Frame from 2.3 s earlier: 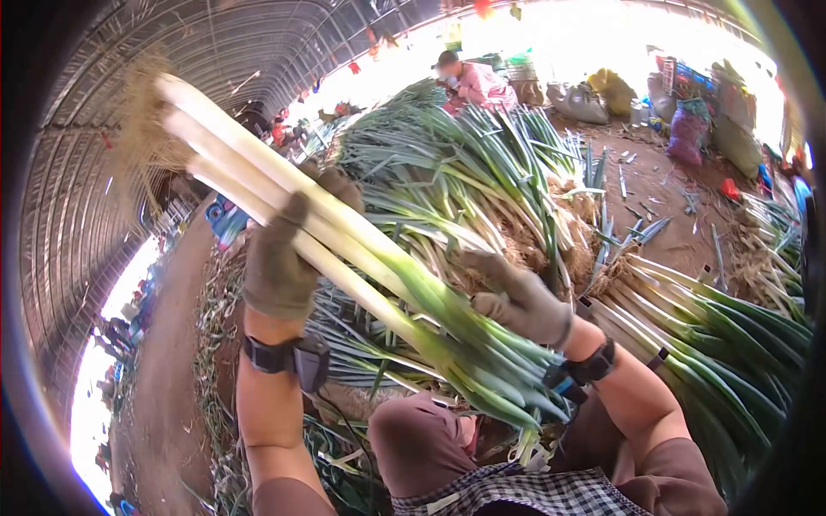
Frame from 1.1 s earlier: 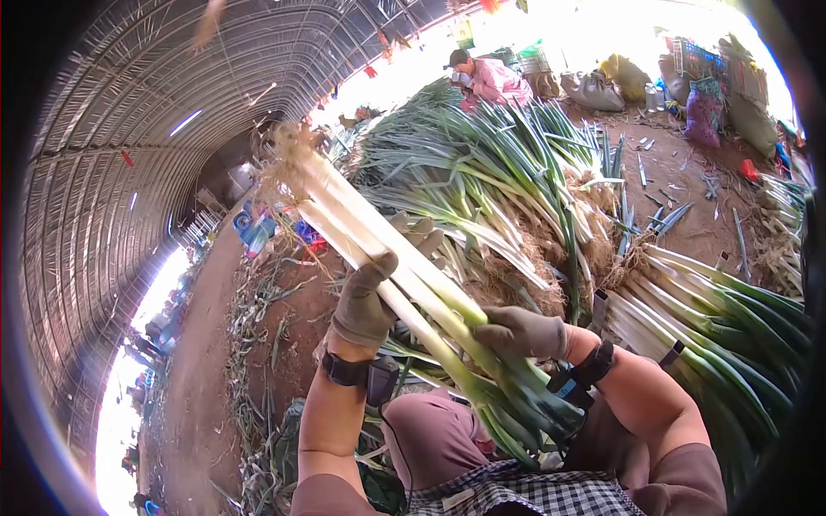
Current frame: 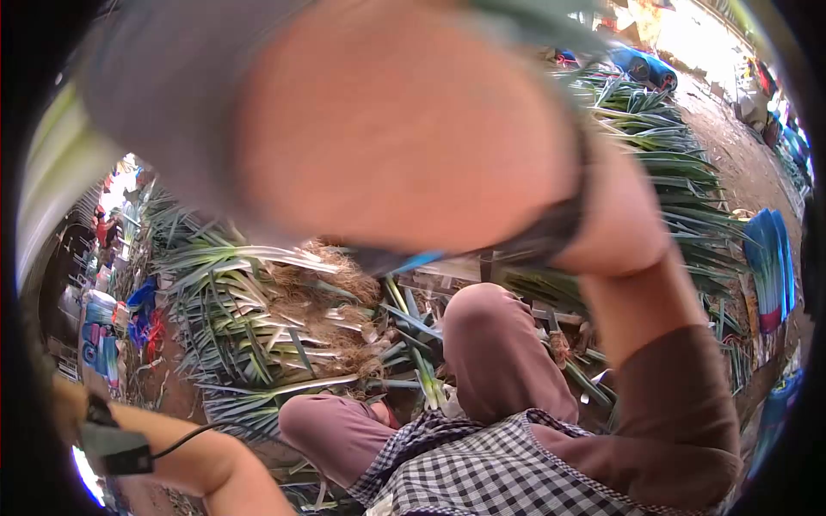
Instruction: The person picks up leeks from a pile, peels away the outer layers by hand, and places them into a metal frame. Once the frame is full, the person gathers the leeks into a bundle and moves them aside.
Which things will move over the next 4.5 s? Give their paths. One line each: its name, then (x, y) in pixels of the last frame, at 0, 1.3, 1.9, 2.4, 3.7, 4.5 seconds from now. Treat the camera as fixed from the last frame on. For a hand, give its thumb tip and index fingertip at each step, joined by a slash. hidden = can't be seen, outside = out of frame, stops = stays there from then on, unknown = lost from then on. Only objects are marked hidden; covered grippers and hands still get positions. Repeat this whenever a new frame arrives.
bunch of leeks: (58, 148) (532, 262) (535, 274) (523, 275) (507, 249) (507, 249)
pair of thin leeks: hidden hidden hidden hidden (245, 392) (284, 407)
left hand: (63, 266)/(50, 215) (408, 223)/(422, 234) (441, 259)/(439, 236) (442, 259)/(436, 241) (234, 335)/(232, 328) (310, 397)/(311, 404)
right hand: (231, 151)/(167, 79) (539, 258)/(536, 239) (523, 256)/(525, 249) (528, 218)/(529, 213) (442, 275)/(422, 256) (363, 324)/(368, 311)

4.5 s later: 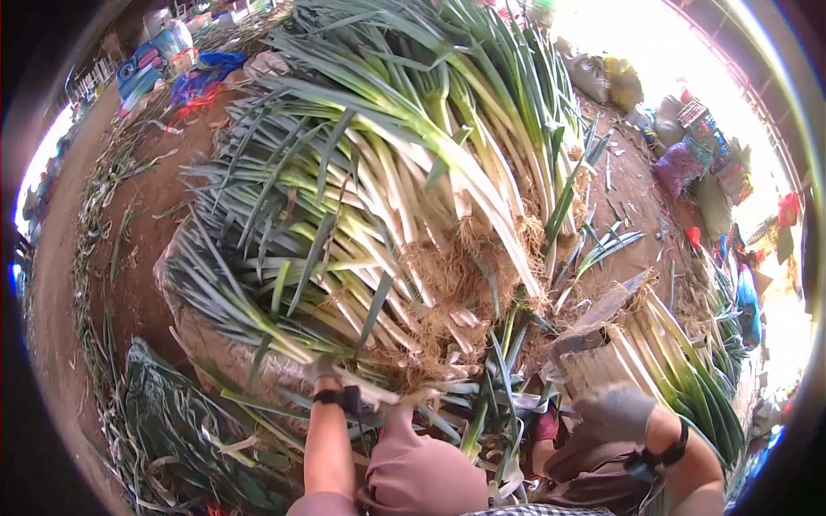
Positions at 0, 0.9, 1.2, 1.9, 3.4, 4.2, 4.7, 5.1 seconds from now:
pair of thin leeks: (287, 342) (313, 265) (249, 312) (259, 359) (321, 334) (213, 277) (253, 344) (263, 353)
handful of leeks: hidden hidden hidden (400, 157) (508, 109) (443, 116) stops
pair of long leeks: hidden hidden hidden hidden hidden (486, 87) (519, 58) (484, 104)
left hand: (326, 353)/(317, 355) (379, 348)/(378, 328) (327, 370)/(320, 356) (322, 375)/(302, 369) (437, 302)/(430, 299) (317, 339)/(308, 330) (300, 354)/(303, 357) (306, 356)/(309, 359)
right hand: (574, 426)/(577, 407) (358, 319)/(363, 308) (395, 220)/(410, 210) (388, 198)/(406, 192) (523, 146)/(532, 152) (511, 134)/(532, 135) (564, 117)/(572, 117) (539, 159)/(552, 160)

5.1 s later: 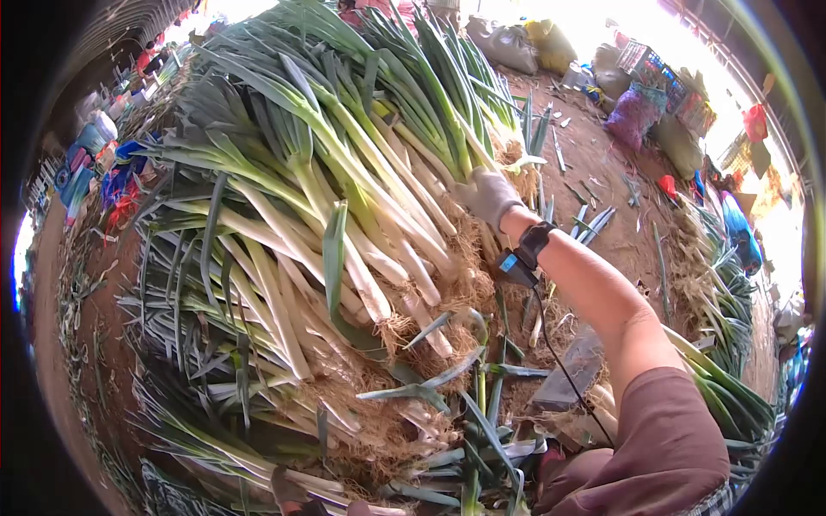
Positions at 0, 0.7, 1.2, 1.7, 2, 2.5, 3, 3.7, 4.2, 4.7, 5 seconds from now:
pair of thin leeks: (245, 462) (248, 462) (257, 460) (226, 470) (226, 470) (226, 470) (226, 470) (226, 470) (226, 470) hidden hidden
bunch of thick leeks: (467, 155) (481, 160) (515, 167) hidden hidden hidden hidden hidden hidden hidden hidden
left hand: (279, 464)/(284, 465) (287, 463)/(290, 466) (278, 445)/(264, 437) outside unknown
right hand: (456, 192)/(477, 183) (479, 192)/(494, 187) (507, 165)/(482, 165) outside/(402, 506) unknown

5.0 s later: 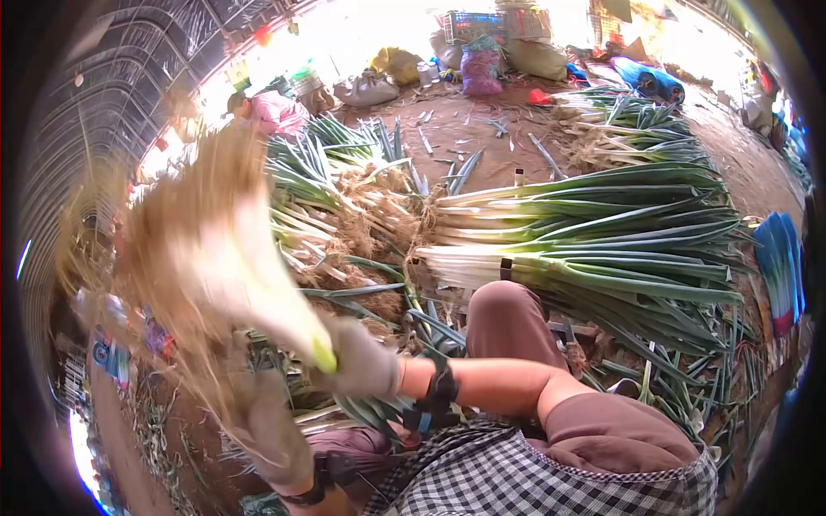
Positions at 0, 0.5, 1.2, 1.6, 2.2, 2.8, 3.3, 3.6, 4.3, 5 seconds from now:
bunch of thick leeks: (303, 335) (586, 13) (535, 216) (546, 228) (538, 226) (538, 229) (539, 227) (537, 228) (524, 237) (524, 219)
left hand: (260, 368)/(204, 325) (361, 283)/(350, 269) (450, 238)/(445, 226) (469, 236)/(463, 235) (468, 238)/(464, 232) (470, 238)/(467, 231) (468, 235)/(459, 227) (464, 228)/(460, 227) (464, 234)/(461, 231) (286, 386)/(285, 389)
right hand: (312, 366)/(298, 325) outside (501, 238)/(503, 217) (546, 234)/(546, 231) (521, 224)/(528, 217) (556, 209)/(550, 198) (536, 220)/(538, 221) (524, 206)/(531, 204) (530, 222)/(536, 221) (501, 223)/(477, 210)

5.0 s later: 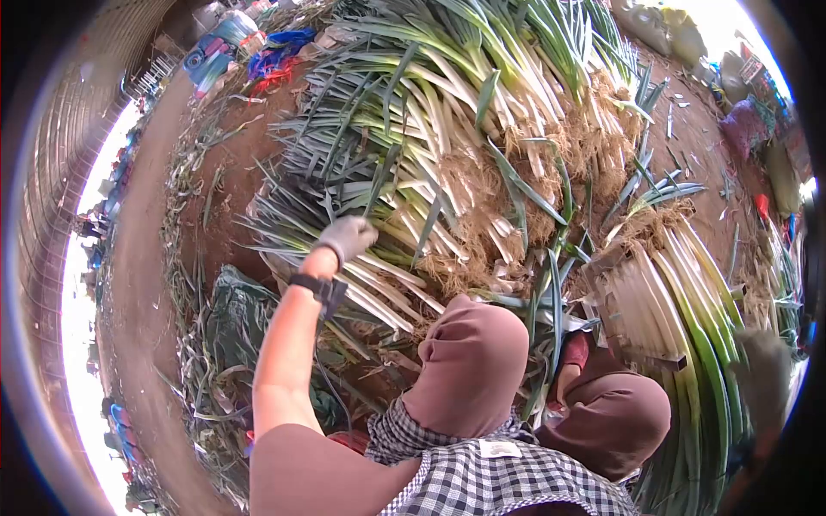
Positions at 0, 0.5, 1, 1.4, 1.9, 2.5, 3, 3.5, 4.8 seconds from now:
bunch of three leeks: (361, 264) (350, 258) (332, 246) (350, 266) (340, 265) (150, 168) (545, 379) (521, 372) hidden
left hand: (378, 234)/(372, 233) (380, 271)/(381, 263) (347, 252)/(349, 236) (365, 269)/(369, 262) (348, 264)/(355, 260) (113, 78)/(140, 52) (573, 232)/(582, 184) (429, 209)/(478, 149) unknown
right hand: (734, 371)/(741, 339) (558, 357)/(560, 333) (569, 343)/(573, 324) (571, 347)/(577, 326) (575, 343)/(581, 322) (559, 327)/(562, 298) (495, 362)/(530, 305) (523, 342)/(540, 320) unknown

